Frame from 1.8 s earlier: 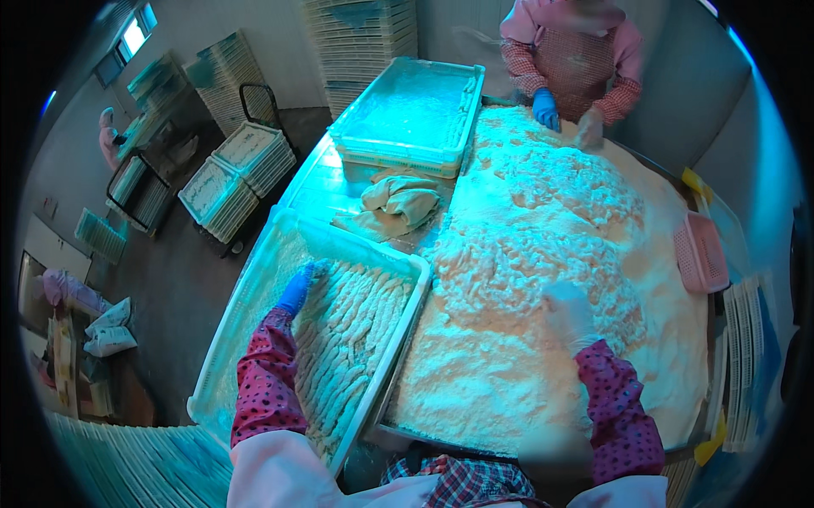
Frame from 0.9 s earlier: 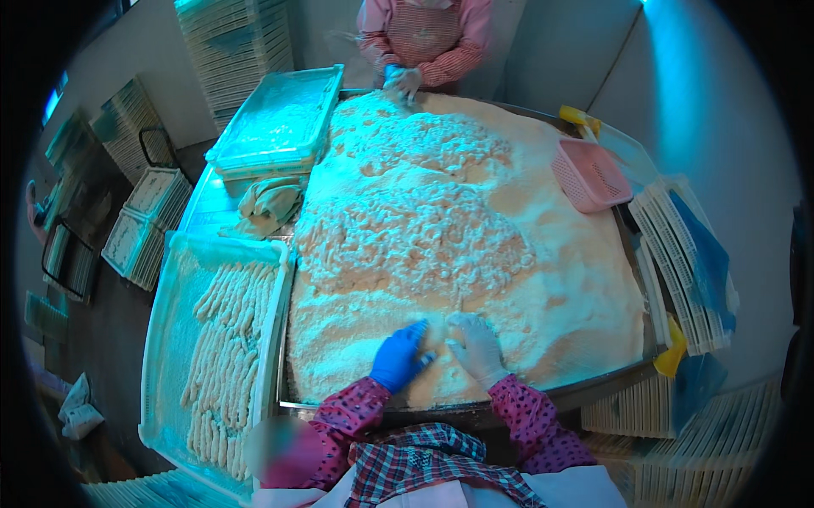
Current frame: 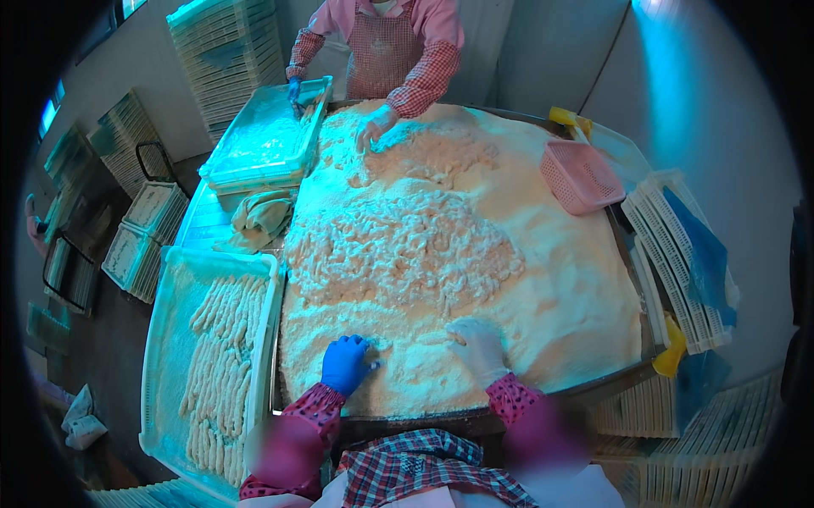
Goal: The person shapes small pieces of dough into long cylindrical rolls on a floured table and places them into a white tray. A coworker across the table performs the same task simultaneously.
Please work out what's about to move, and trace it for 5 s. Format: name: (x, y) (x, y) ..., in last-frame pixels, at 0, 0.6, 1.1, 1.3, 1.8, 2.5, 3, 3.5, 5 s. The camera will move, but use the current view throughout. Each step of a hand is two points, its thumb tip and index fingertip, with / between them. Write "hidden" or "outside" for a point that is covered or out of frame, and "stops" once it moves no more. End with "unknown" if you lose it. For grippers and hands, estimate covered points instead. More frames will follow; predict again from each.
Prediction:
floured dough roll: (407, 343) (378, 365) (168, 361) (197, 359) hidden hidden hidden hidden hidden
floured dough roll: hidden hidden hidden (440, 342) (443, 335) (375, 324) (364, 353) (381, 347) (192, 432)
left hand: (374, 362)/(369, 346) (345, 355)/(361, 338) (165, 363)/(172, 359) (184, 352)/(195, 347) (314, 358)/(310, 331) (377, 325)/(379, 322) (351, 337)/(359, 325) (353, 334)/(372, 318) (178, 434)/(188, 428)
right hand: (450, 346)/(451, 327) (392, 362)/(390, 333) (444, 326)/(443, 310) (442, 347)/(437, 331) (441, 354)/(436, 336) (455, 342)/(446, 324) (432, 343)/(424, 321) (396, 345)/(395, 325) (456, 227)/(459, 222)

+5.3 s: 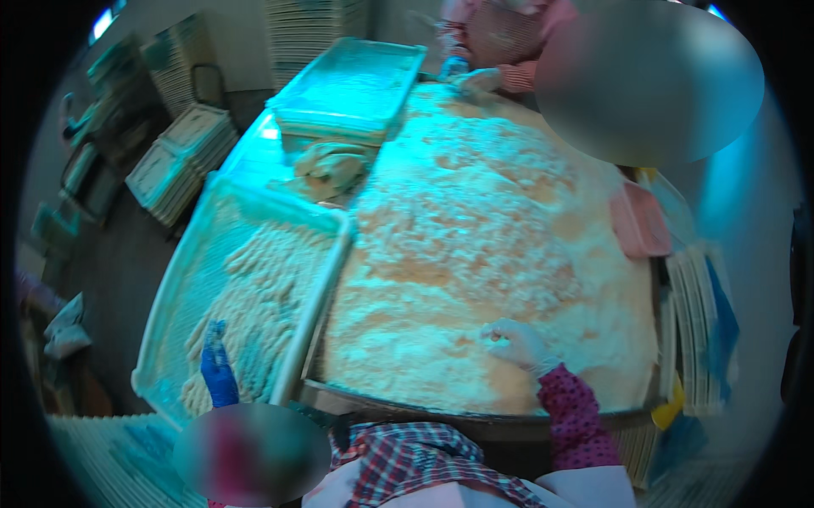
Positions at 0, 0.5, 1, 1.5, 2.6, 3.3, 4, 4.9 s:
floured dough roll: (491, 337) (464, 332) (466, 331) (462, 333) (455, 339) (475, 354) (458, 356) (185, 364)
left hand: (229, 347)/(223, 325) (451, 344)/(465, 328) (439, 340)/(441, 315) (437, 342)/(442, 318) (438, 318)/(464, 308) (458, 332)/(481, 319) (447, 337)/(455, 324) (171, 363)/(185, 360)
right hand: (490, 347)/(488, 328) (526, 348)/(534, 333) (515, 352)/(514, 340) (506, 350)/(503, 338) (462, 360)/(462, 337) (477, 351)/(495, 316) (451, 360)/(454, 320) (431, 241)/(437, 234)

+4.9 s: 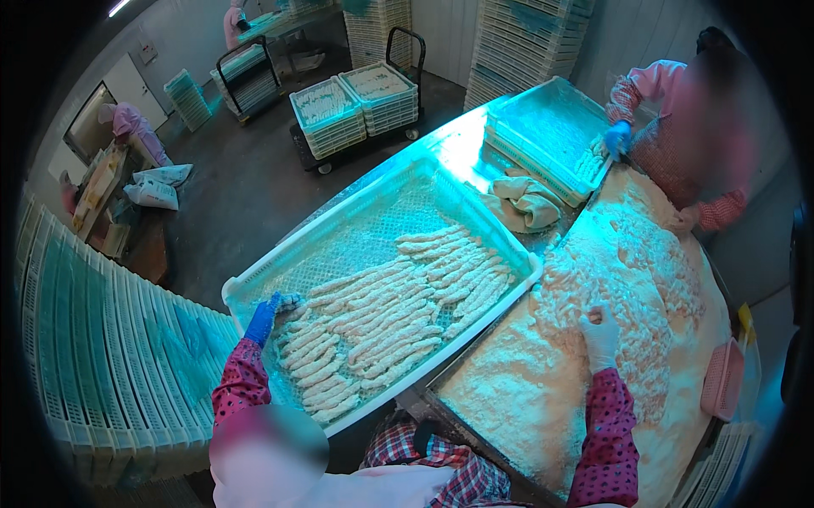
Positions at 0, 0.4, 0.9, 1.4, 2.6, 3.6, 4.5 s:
floured dough roll: hidden hidden (607, 348) (633, 349) (553, 424) (418, 216) hidden
floured dough roll: hidden hidden hidden hidden hidden (660, 373) (547, 408)
left hand: (275, 294)/(290, 298) (267, 332)/(274, 322) (268, 322)/(273, 312) (271, 321)/(280, 305) (558, 404)/(566, 398) (411, 203)/(419, 207) (547, 415)/(568, 401)
right hand: (584, 318)/(591, 314) (616, 345)/(618, 346) (616, 356)/(619, 354) (641, 355)/(643, 353) (562, 418)/(576, 396) (653, 373)/(658, 371) (597, 453)/(607, 445)

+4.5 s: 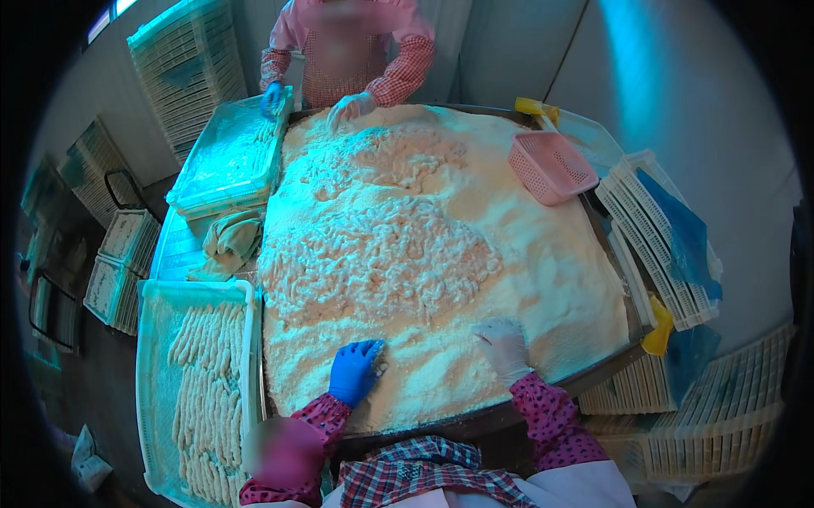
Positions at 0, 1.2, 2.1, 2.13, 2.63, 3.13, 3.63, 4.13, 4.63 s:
floured dough roll: (382, 362) (177, 385) hidden hidden hidden hidden hidden hidden hidden
floured dough roll: hidden hidden (399, 349) (402, 350) (393, 360) (267, 388) (182, 457) hidden hidden
floured dough roll: hidden hidden hidden hidden hidden hidden (422, 258) (426, 347) (415, 354)
left hand: (390, 365)/(391, 340) (163, 386)/(173, 380) (384, 380)/(384, 349) (389, 373)/(391, 344) (389, 340)/(395, 333) (276, 381)/(265, 364) (166, 456)/(179, 449) (180, 430)/(166, 415) (410, 369)/(417, 348)
right hand: (472, 347)/(473, 332) (443, 247)/(446, 239) (415, 369)/(409, 342) (417, 367)/(412, 341) (426, 342)/(424, 314) (421, 271)/(422, 261) (421, 266)/(423, 257) (425, 362)/(419, 345) (451, 285)/(460, 279)

